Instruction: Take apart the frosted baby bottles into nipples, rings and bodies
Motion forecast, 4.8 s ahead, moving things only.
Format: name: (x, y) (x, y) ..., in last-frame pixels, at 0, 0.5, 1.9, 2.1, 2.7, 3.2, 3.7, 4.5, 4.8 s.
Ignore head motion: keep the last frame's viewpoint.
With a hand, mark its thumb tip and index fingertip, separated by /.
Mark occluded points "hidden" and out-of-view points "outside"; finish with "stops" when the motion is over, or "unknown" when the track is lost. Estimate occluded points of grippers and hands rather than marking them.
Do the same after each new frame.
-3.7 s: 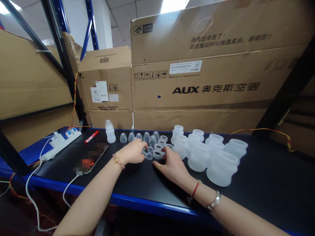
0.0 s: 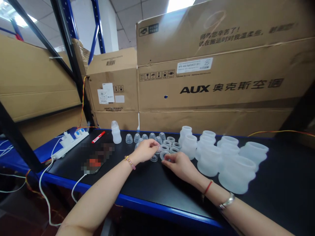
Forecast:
translucent screw ring: (165, 155) (164, 147) (162, 148) (162, 149) (164, 152) (162, 152) (163, 153) (162, 153) (159, 151)
left hand: (157, 148)/(160, 148) (163, 142)/(163, 141) (158, 147)/(152, 148) (162, 149)/(154, 148) (168, 151)/(167, 150) (163, 152)/(164, 150) (164, 152)/(167, 156) (160, 150)/(164, 153) (157, 147)/(160, 150)
right hand: (162, 160)/(165, 166) (171, 142)/(178, 150) (166, 142)/(168, 150) (165, 142)/(167, 152) (161, 146)/(167, 154) (159, 150)/(167, 158) (159, 152)/(163, 155) (159, 151)/(162, 158) (158, 148)/(165, 159)

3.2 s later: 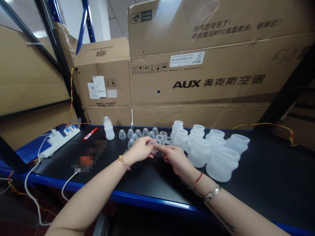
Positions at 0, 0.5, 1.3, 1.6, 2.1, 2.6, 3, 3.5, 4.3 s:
left hand: (156, 147)/(157, 145) (156, 147)/(159, 150) (153, 145)/(157, 147) (150, 142)/(153, 144) (152, 142)/(152, 138) (156, 144)/(159, 142) (154, 143)/(155, 147) (155, 147)/(159, 145) (152, 144)/(154, 145)
right hand: (152, 145)/(160, 152) (152, 146)/(155, 150) (152, 145)/(154, 152) (151, 143)/(158, 153) (151, 143)/(151, 147) (155, 146)/(153, 148) stops

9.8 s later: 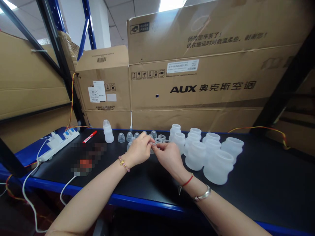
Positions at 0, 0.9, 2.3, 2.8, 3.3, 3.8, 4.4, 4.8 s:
clear silicone nipple: (153, 144) (152, 143) (139, 133) (141, 134) (142, 136) (153, 135) (153, 140) (154, 140)
translucent screw ring: (154, 146) (153, 144) (140, 135) (141, 135) (142, 138) (153, 137) (153, 143) (154, 144)
frosted bottle body: (219, 167) (219, 167) (219, 167) (218, 163) (217, 160) (157, 156) (154, 163) (155, 161)
left hand: (150, 144)/(154, 144) (148, 146)/(156, 142) (140, 136)/(142, 132) (140, 137)/(143, 133) (145, 138)/(146, 132) (153, 134)/(151, 131) (161, 149)/(160, 140) (159, 144)/(160, 135)

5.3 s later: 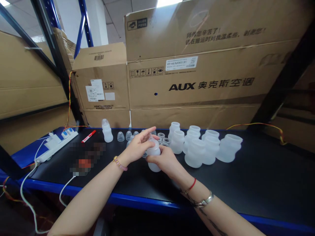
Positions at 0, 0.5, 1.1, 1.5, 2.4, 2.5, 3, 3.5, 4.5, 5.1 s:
clear dome cap: (121, 136) (121, 136) (121, 136) (121, 136) (121, 136) (121, 136) (121, 136) (121, 134) (147, 136) (149, 137)
left hand: (156, 144)/(159, 129) (156, 145)/(155, 126) (153, 142)/(153, 125) (154, 147)/(153, 124) (157, 148)/(153, 126) (157, 146)/(153, 126) (148, 134)/(146, 125) (123, 136)/(124, 132) (150, 135)/(150, 131) (153, 137)/(152, 133)

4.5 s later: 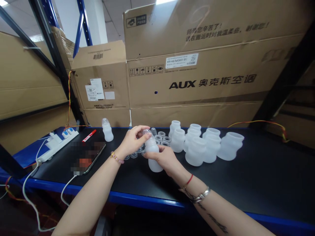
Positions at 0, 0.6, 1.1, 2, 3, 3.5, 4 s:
clear silicone nipple: (149, 137) (150, 138) (152, 138) hidden (108, 126) (109, 126) (111, 124)
translucent screw ring: (150, 142) (151, 143) (153, 142) hidden (110, 130) stops
frosted bottle body: (154, 158) (155, 159) (155, 159) hidden (112, 139) (112, 139) (113, 136)
clear dome cap: (147, 134) (149, 135) (150, 136) hidden (108, 124) stops
right hand: (145, 154)/(148, 153) (146, 154)/(149, 154) (147, 154)/(150, 154) (150, 149)/(154, 154) (153, 159)/(154, 162) stops

